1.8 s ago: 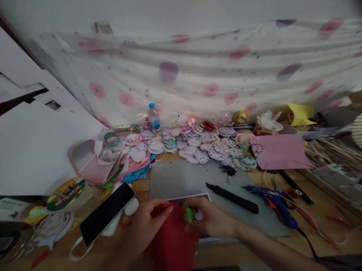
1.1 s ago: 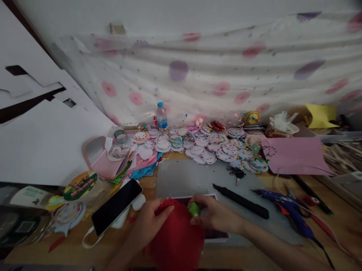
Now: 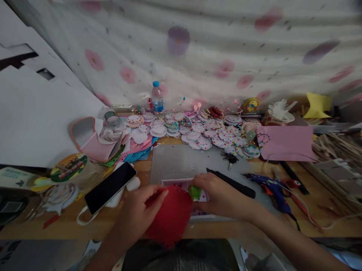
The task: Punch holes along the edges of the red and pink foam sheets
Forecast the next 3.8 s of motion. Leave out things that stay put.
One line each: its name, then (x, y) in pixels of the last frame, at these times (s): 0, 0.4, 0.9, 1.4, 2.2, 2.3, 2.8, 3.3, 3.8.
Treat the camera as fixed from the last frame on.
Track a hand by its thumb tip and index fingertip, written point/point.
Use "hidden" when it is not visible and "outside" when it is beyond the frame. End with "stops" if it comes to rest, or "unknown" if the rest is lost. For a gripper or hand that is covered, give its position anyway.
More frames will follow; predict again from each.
red foam sheet: (170, 215) (171, 215) (171, 220) (170, 219) (169, 218) (169, 219) (162, 214) (163, 216) (164, 213)
green hole punch: (195, 193) (196, 195) (195, 194) (191, 194) (188, 196) (189, 196) (194, 185) (191, 193) (192, 191)
left hand: (165, 192)/(168, 190) (164, 193)/(174, 187) (166, 185)/(168, 184) (164, 186)/(167, 185) (164, 184)/(167, 185) (165, 185)/(168, 185) (155, 185)/(159, 184) (157, 188)/(161, 186) (159, 182)/(163, 180)
right hand: (193, 205)/(188, 193) (195, 209)/(188, 199) (193, 206)/(190, 202) (190, 207)/(190, 198) (185, 207)/(186, 201) (184, 206)/(186, 200) (190, 193)/(191, 192) (190, 207)/(187, 196) (193, 194)/(181, 192)

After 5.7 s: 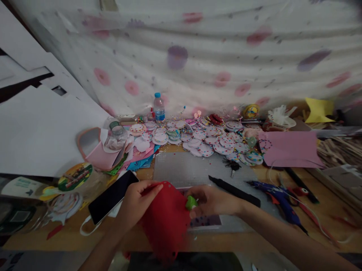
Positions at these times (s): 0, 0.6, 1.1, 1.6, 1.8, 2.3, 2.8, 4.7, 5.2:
red foam sheet: (166, 221) (166, 219) (162, 223) (160, 225) (159, 225) (147, 196) (98, 126) hidden (118, 126)
green hole punch: (191, 202) (190, 203) (197, 203) (224, 213) (218, 192) (220, 190) (220, 190) (189, 179) (224, 169)
shallow white box: (199, 215) (199, 215) (190, 215) (196, 210) (188, 195) (187, 195) (189, 194) (176, 176) (176, 164)
large pink foam sheet: hidden hidden hidden hidden hidden hidden hidden (94, 181) (154, 209)
left hand: (162, 185)/(165, 185) (163, 185)/(166, 185) (149, 193)/(153, 193) unknown
right hand: (189, 217)/(186, 209) (186, 215)/(189, 209) (195, 211)/(192, 201) (223, 217)/(213, 204) (221, 203)/(212, 192) (218, 192)/(214, 184) (217, 191)/(214, 185) (184, 184)/(185, 178) (220, 172)/(221, 164)

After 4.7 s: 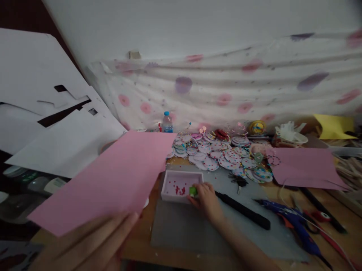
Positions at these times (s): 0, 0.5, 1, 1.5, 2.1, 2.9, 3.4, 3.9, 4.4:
green hole punch: (193, 191) (230, 184) stops
shallow white box: (181, 187) (182, 175) (182, 175) (182, 175) (180, 161) stops
large pink foam sheet: (116, 181) (159, 214) (192, 239) (199, 230) (193, 227) (199, 225) (196, 226) (195, 225) (198, 214)
black utility knife: (242, 210) (242, 210) (229, 198) (238, 209) (221, 200) (197, 186) (197, 203) (199, 204) (204, 188)
right hand: (188, 195)/(190, 189) (225, 187)/(226, 178) (243, 211)/(237, 201) (242, 227)/(240, 217) (221, 217)/(218, 208) (207, 195)/(203, 183) (210, 215)/(207, 195) (211, 220)/(207, 199) (210, 199)/(208, 183)

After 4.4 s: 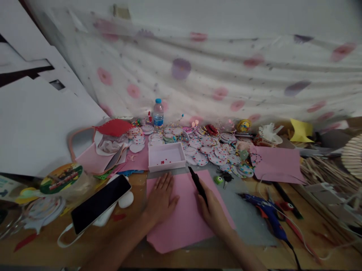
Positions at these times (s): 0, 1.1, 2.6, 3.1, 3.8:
large pink foam sheet: (187, 210) (187, 206) (187, 206) (184, 205) (166, 208)
black utility knife: (199, 187) (184, 186) (259, 249) (244, 217) (244, 217)
left hand: (177, 195)/(175, 177) (176, 190)/(176, 174) (175, 190)/(176, 175) outside/(173, 222) (146, 230)/(166, 226)
right hand: (200, 196)/(199, 179) (188, 200)/(183, 182) outside/(259, 239) (216, 216)/(210, 198) (198, 208)/(192, 191)

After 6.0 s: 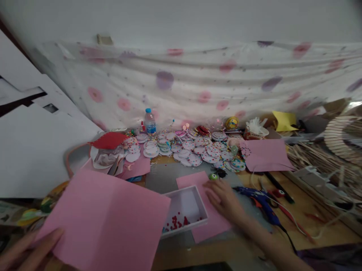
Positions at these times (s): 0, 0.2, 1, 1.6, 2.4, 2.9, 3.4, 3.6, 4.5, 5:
green hole punch: (213, 177) (211, 182) (198, 213) (205, 233) (197, 206) (188, 212) (185, 211) (183, 214) stops
large pink foam sheet: hidden hidden (173, 242) (179, 241) (172, 244) (174, 254) (175, 255) (177, 258) (180, 261) (179, 260)
right hand: (208, 194)/(203, 188) (215, 177)/(212, 179) (195, 224)/(192, 212) (205, 252)/(198, 236) (196, 218)/(190, 206) (188, 227)/(184, 216) (186, 225)/(179, 213) (185, 229)/(178, 215) (181, 234)/(175, 216) (181, 229)/(177, 217)

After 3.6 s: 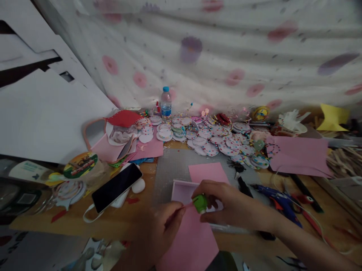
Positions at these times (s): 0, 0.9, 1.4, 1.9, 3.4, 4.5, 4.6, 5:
green hole punch: (200, 203) (197, 203) (197, 201) (192, 200) (194, 199) (193, 202) (194, 203) (196, 206)
left hand: (183, 210)/(186, 213) (184, 210)/(187, 214) (185, 210)/(187, 214) (180, 208)/(183, 214) (174, 211)/(176, 210) (176, 208)/(178, 208) (177, 209)/(180, 209) (178, 209)/(181, 213)
right hand: (202, 218)/(194, 203) (197, 222)/(190, 203) (195, 217)/(191, 203) (191, 210)/(189, 201) (194, 212)/(183, 194) (194, 217)/(185, 194) (193, 217)/(185, 195) (196, 222)/(190, 210)

